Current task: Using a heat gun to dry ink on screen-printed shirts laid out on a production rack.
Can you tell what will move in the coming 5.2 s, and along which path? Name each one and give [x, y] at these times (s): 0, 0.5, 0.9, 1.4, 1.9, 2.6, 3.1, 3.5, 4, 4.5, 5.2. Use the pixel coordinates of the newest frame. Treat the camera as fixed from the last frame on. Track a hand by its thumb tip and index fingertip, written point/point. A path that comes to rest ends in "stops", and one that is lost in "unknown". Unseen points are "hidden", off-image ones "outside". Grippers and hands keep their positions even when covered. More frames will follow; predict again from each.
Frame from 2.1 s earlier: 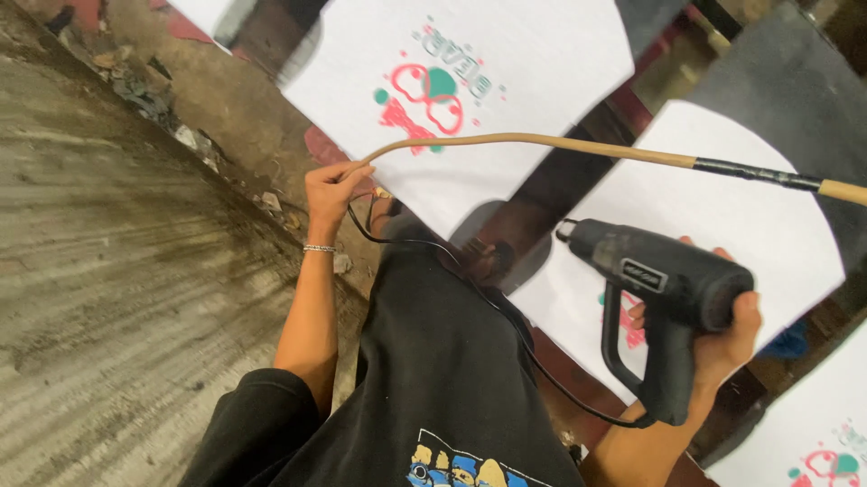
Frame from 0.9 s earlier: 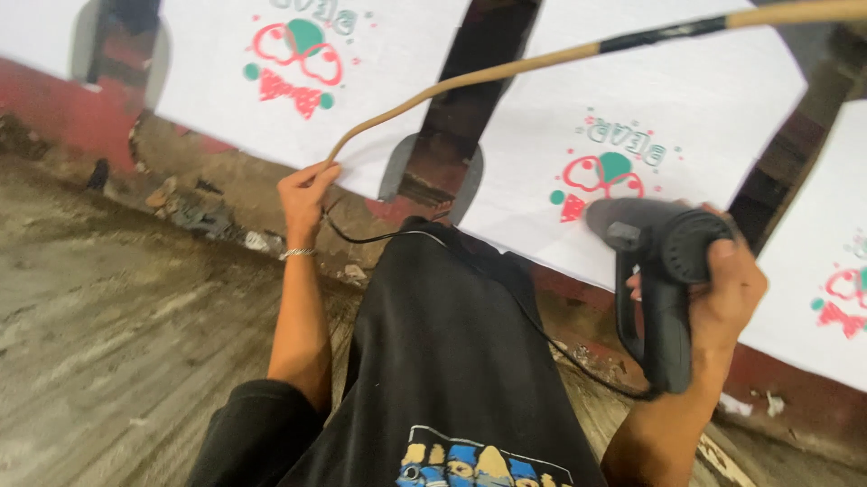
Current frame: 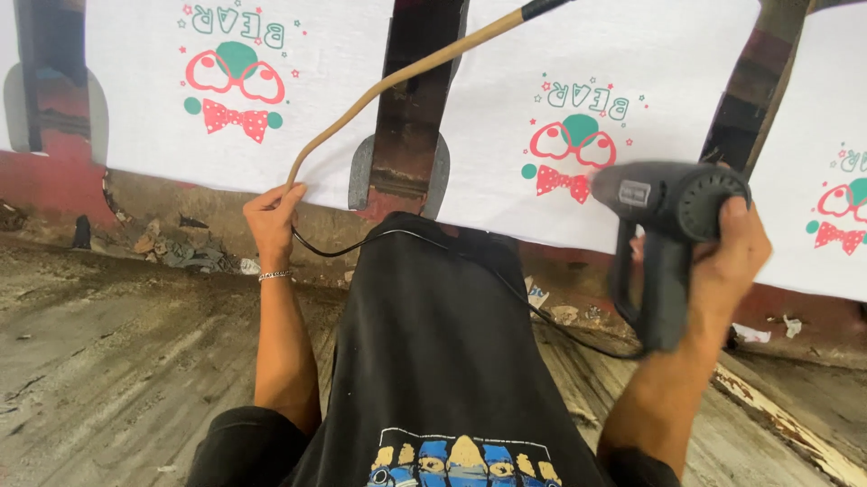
black heat gun: [664, 223] [663, 229] [636, 184] [635, 191] [603, 152] [601, 150] [646, 192] [669, 174] [695, 204] [715, 160] [713, 103]
tan power cord with black tape: [413, 70] [409, 75] [443, 63] [443, 69] [444, 80] [450, 82] [446, 78] [438, 81] [439, 78] [432, 76] [388, 59]
right hand: [727, 207]/[710, 179] [741, 209]/[711, 196] [692, 166]/[677, 147] [676, 154]/[655, 120] [662, 140]/[636, 112] [658, 125]/[639, 105] [703, 143]/[671, 131] [739, 139]/[707, 159] [768, 173]/[740, 175] [814, 137]/[759, 150] [793, 70]/[739, 79]

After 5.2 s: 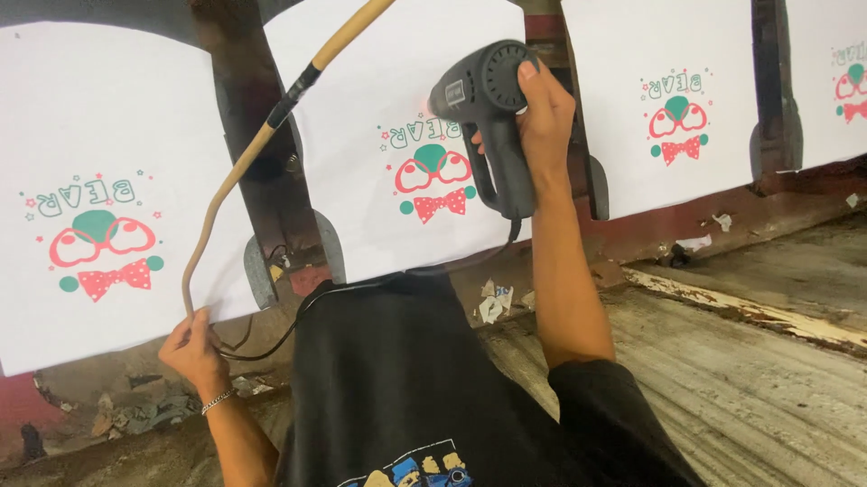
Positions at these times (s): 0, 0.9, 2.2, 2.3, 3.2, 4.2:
black heat gun: [488, 106] [540, 110] [441, 126] [440, 124] outside outside
tan power cord with black tape: [247, 158] [279, 153] [265, 160] [287, 166] outside [41, 231]
left hand: [206, 305]/[211, 310] [210, 306]/[213, 305] [212, 304]/[209, 300] [209, 314]/[206, 309] outside outside
right hand: [520, 64]/[498, 79] [585, 62]/[561, 83] [455, 66]/[446, 81] [469, 70]/[448, 61] outside/[5, 276] outside

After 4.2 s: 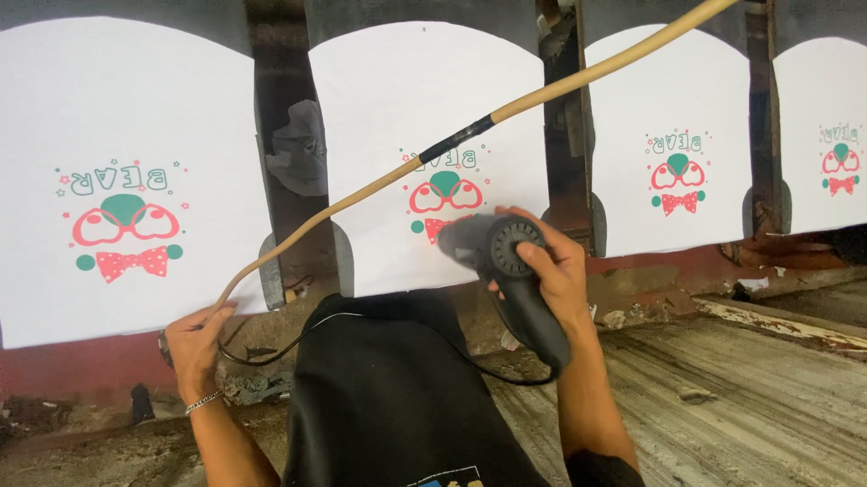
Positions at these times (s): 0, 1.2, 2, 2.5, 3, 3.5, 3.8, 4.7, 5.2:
black heat gun: [504, 266] [501, 270] [529, 256] [532, 252] [551, 259] [526, 203] [522, 199] [543, 215] [491, 191]
tan power cord with black tape: [379, 185] [383, 185] [382, 182] [384, 190] [390, 192] [388, 187] [387, 195] [400, 196] [385, 192]
right hand: [522, 247]/[511, 207] [528, 236]/[510, 204] [549, 232]/[536, 197] [560, 221]/[547, 191] [598, 215]/[591, 202] [555, 185]/[542, 173] [565, 178]/[557, 158] [576, 180]/[564, 170] [512, 175]/[496, 161]

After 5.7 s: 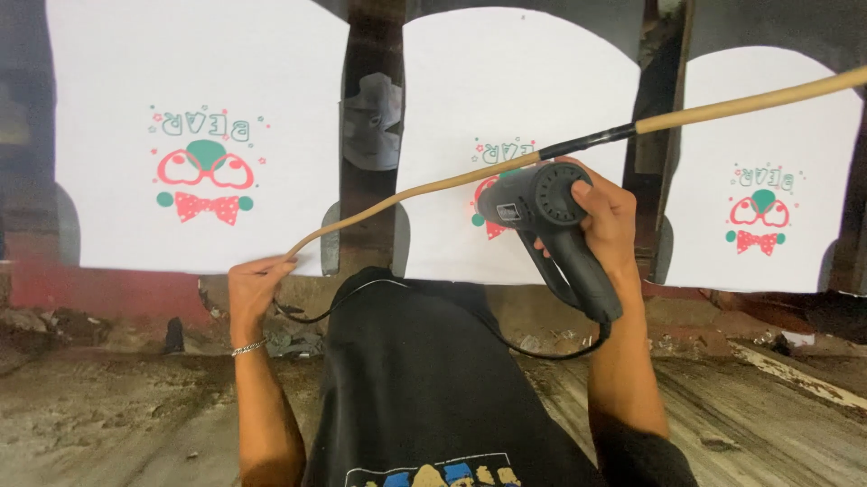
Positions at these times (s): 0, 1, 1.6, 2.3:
black heat gun: [542, 219] [568, 178] [622, 182] [608, 143]
right hand: [589, 189]/[570, 177] [609, 105]/[595, 112] [671, 136]/[655, 158] [650, 110]/[638, 105]

